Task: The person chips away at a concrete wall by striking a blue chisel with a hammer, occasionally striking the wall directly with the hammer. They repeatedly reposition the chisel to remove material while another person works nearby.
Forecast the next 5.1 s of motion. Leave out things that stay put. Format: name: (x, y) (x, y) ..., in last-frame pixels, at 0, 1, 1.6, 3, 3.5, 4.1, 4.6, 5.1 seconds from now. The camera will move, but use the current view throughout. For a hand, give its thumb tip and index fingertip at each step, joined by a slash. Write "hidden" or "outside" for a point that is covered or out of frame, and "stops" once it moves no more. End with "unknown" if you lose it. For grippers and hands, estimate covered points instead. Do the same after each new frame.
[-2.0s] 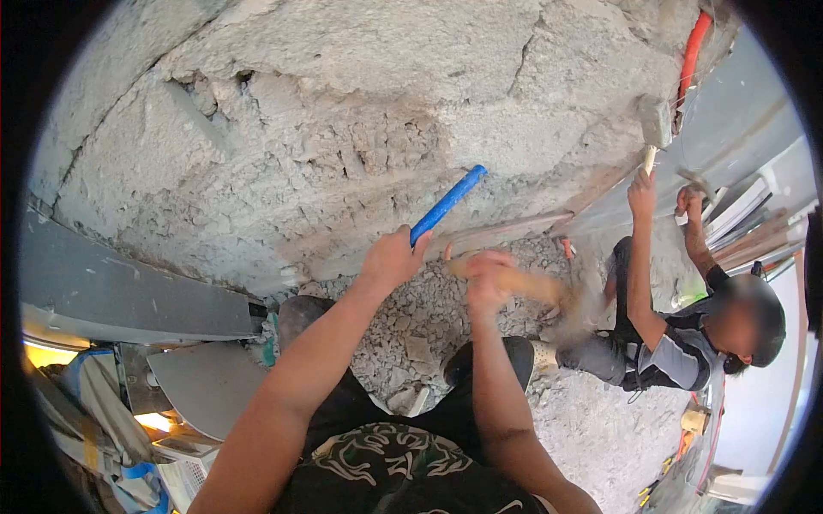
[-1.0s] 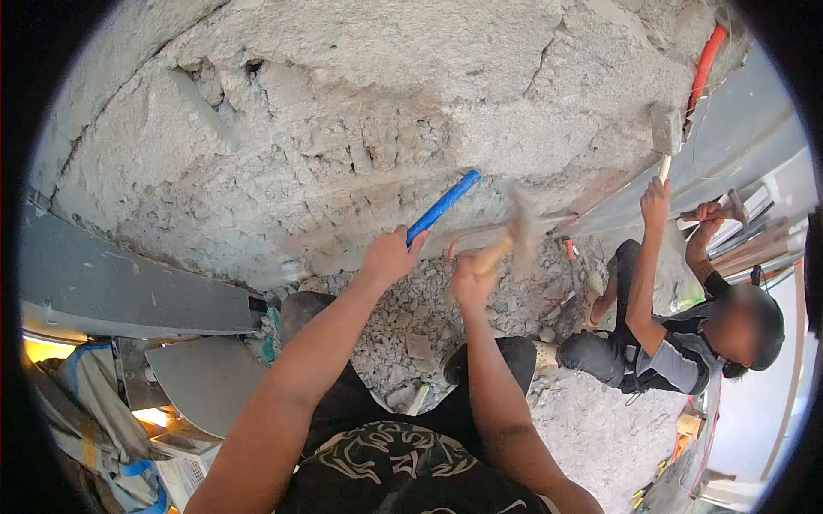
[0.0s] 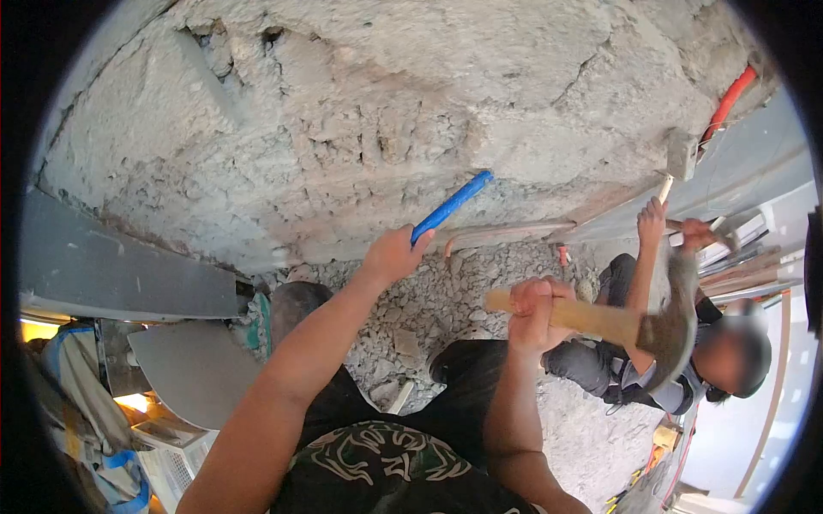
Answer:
blue-handled chisel: (450, 206) (453, 205) (448, 206) (455, 206) (457, 207) (458, 208) (437, 251) (474, 213)
claw hammer with wooden handle: (602, 323) (521, 261) (497, 262) (567, 305) (579, 300) (581, 311) (523, 272) (539, 279)
left hand: (429, 231)/(408, 238) (435, 227)/(415, 240) (432, 229)/(412, 242) (436, 228)/(415, 242) (441, 230)/(423, 245) (441, 230)/(424, 245) (423, 271)/(407, 278) (447, 236)/(427, 235)
right hand: (541, 280)/(541, 293) (485, 268)/(482, 268) (470, 269)/(471, 275) (504, 265)/(505, 265) (520, 263)/(515, 265) (530, 267)/(524, 267) (496, 281)/(493, 289) (508, 282)/(506, 297)

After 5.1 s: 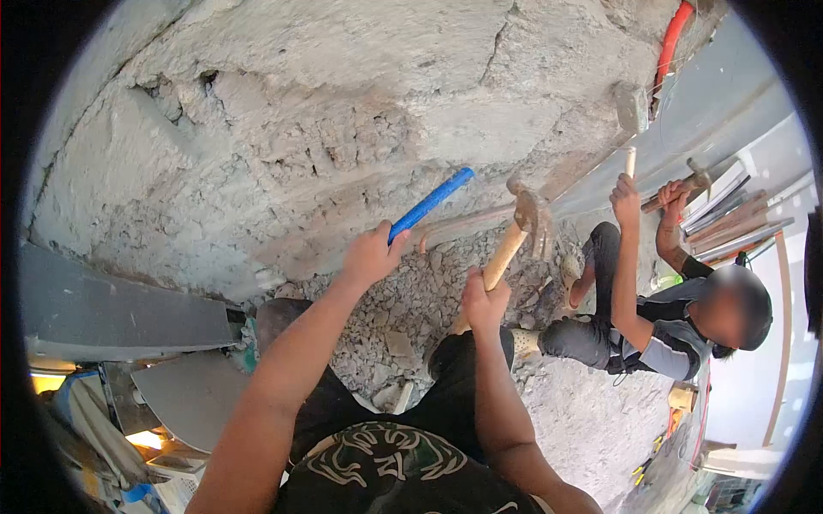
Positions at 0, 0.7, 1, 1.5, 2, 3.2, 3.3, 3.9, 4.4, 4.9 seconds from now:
blue-handled chisel: (428, 203) (425, 199) (426, 198) (431, 213) (426, 199) (415, 214) (415, 213) (415, 194) stops
claw hammer with wooden handle: (503, 257) (495, 254) (485, 258) (538, 285) (485, 247) (501, 256) (504, 256) (466, 239) (459, 237) (533, 293)
left hand: (405, 230)/(388, 232) (407, 223)/(389, 233) (408, 224)/(391, 237) (412, 236)/(393, 242) (411, 222)/(392, 235) (396, 241)/(377, 247) (396, 241)/(377, 247) (395, 225)/(376, 237) (399, 225)/(381, 240) (399, 224)/(381, 243)
right hand: (472, 265)/(473, 280) (455, 253)/(455, 260) (464, 254)/(465, 251) (485, 256)/(489, 264) (463, 242)/(462, 248) (466, 252)/(468, 260) (465, 253)/(469, 259) (441, 250)/(440, 251) (432, 253)/(436, 258) (470, 257)/(473, 248)

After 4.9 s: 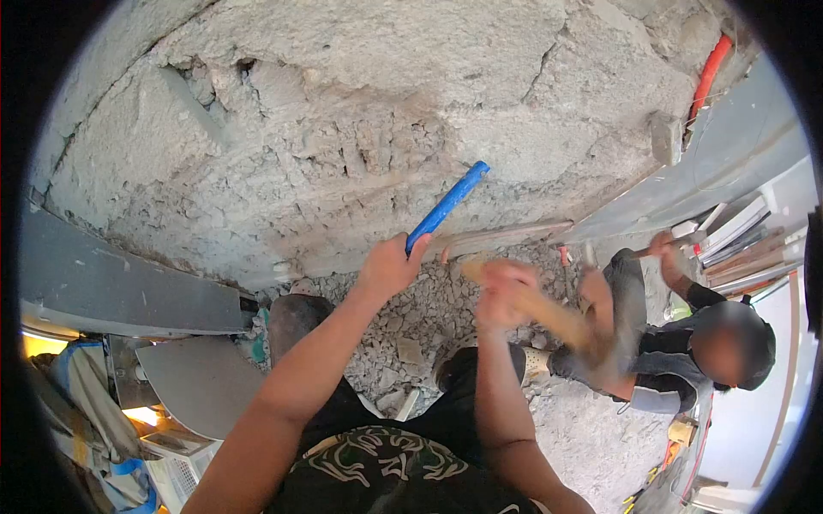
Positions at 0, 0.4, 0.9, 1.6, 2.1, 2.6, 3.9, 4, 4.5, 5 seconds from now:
claw hammer with wooden handle: (553, 317) (585, 335) (496, 274) (589, 306) (526, 264) (501, 256) (510, 290) (475, 247) (504, 262) (525, 277)
left hand: (427, 235)/(406, 251) (427, 235)/(407, 251) (420, 232)/(398, 242) (421, 233)/(398, 247) (417, 232)/(399, 248) (416, 238)/(400, 253) (421, 234)/(409, 247) (422, 233)/(410, 248) (426, 237)/(420, 256) (430, 236)/(425, 260)
right hand: (496, 275)/(499, 267) (533, 279)/(527, 283) (466, 282)/(467, 289) (531, 260)/(523, 267) (487, 266)/(484, 269) (473, 270)/(473, 283) (469, 257)/(474, 258) (464, 258)/(469, 260) (484, 254)/(481, 259) (484, 253)/(485, 257)

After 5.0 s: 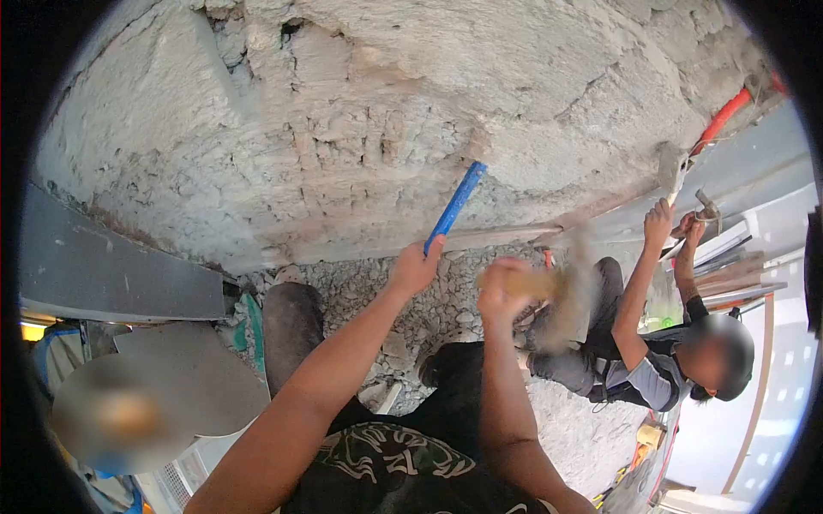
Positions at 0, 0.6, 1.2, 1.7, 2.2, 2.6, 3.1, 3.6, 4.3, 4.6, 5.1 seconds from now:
blue-handled chisel: (454, 207) (450, 236) (311, 251) (248, 287) (276, 275) (377, 276) (457, 222) (456, 205) (444, 210) (473, 168) (478, 153)
claw hammer with wooden handle: (536, 284) (511, 277) (497, 313) (460, 283) (449, 258) (486, 304) (533, 301) (505, 281) (526, 295) (528, 281) (511, 216)
left hand: (444, 236)/(433, 258) (433, 258)/(410, 264) (296, 289)/(281, 299) (245, 325)/(244, 339) (266, 317)/(261, 330) (359, 307)/(341, 304) (434, 239)/(417, 229) (433, 222)/(408, 221) (428, 240)/(414, 233) (449, 208)/(431, 184) (448, 189)/(428, 179)
right hand: (500, 258)/(499, 262) (488, 279)/(484, 290) (499, 292)/(497, 294) (452, 266)/(452, 270) (451, 234)/(451, 238) (483, 291)/(479, 295) (505, 296)/(503, 303) (484, 254)/(481, 259) (493, 280)/(494, 286) (505, 288)/(489, 288) (499, 231)/(477, 243)

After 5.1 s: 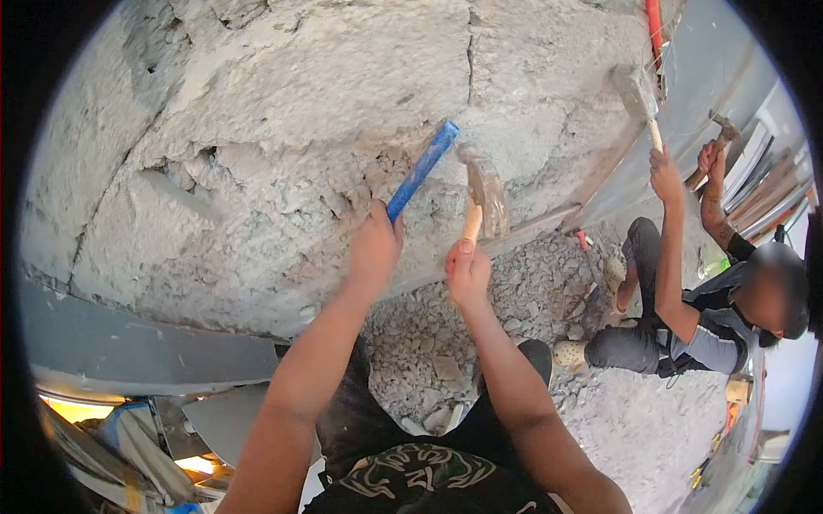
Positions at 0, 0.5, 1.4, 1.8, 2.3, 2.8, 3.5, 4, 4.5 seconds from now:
blue-handled chisel: (420, 171) (451, 251) (430, 214) (430, 216) stops
claw hammer with wooden handle: (473, 218) (530, 272) (500, 280) (539, 333) (554, 314) (574, 296) (562, 325) (566, 327) (546, 273)
left hand: (405, 215)/(385, 213) (427, 278)/(415, 265) (413, 234)/(396, 254) (413, 235)/(395, 252) (419, 238)/(400, 257) (422, 240)/(407, 263) (422, 242)/(407, 266) stops
right hand: (461, 238)/(451, 256) (504, 286)/(509, 293) (467, 288)/(471, 281) (501, 321)/(494, 296) (494, 278)/(492, 277) (511, 275)/(507, 285) (508, 267)/(499, 277) (514, 281)/(509, 277) (501, 267)/(499, 270)

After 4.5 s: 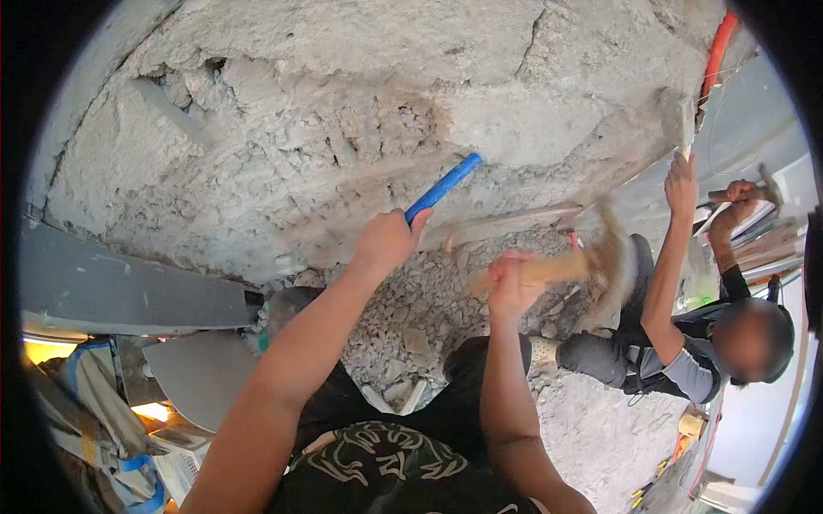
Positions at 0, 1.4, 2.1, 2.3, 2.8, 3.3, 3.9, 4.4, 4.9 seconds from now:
blue-handled chisel: (441, 188) (437, 187) (439, 187) (440, 184) (411, 212) (471, 201) (470, 186) stops
claw hammer with wooden handle: (554, 269) (475, 248) (528, 274) (460, 249) (474, 272) (549, 279) (498, 239) (504, 239) (542, 266)
left hand: (427, 209)/(398, 229) (427, 202)/(400, 224) (428, 201)/(400, 212) (431, 195)/(404, 207) (398, 228)/(372, 241) (452, 218)/(419, 223) (454, 202)/(421, 215) (456, 208)/(424, 224) (457, 208)/(426, 228)
right hand: (509, 252)/(505, 254) (447, 251)/(449, 260) (489, 247)/(487, 254) (438, 246)/(441, 257) (456, 273)/(456, 283) (515, 274)/(509, 285) (471, 246)/(469, 256) (488, 249)/(488, 251) (504, 249)/(505, 246)

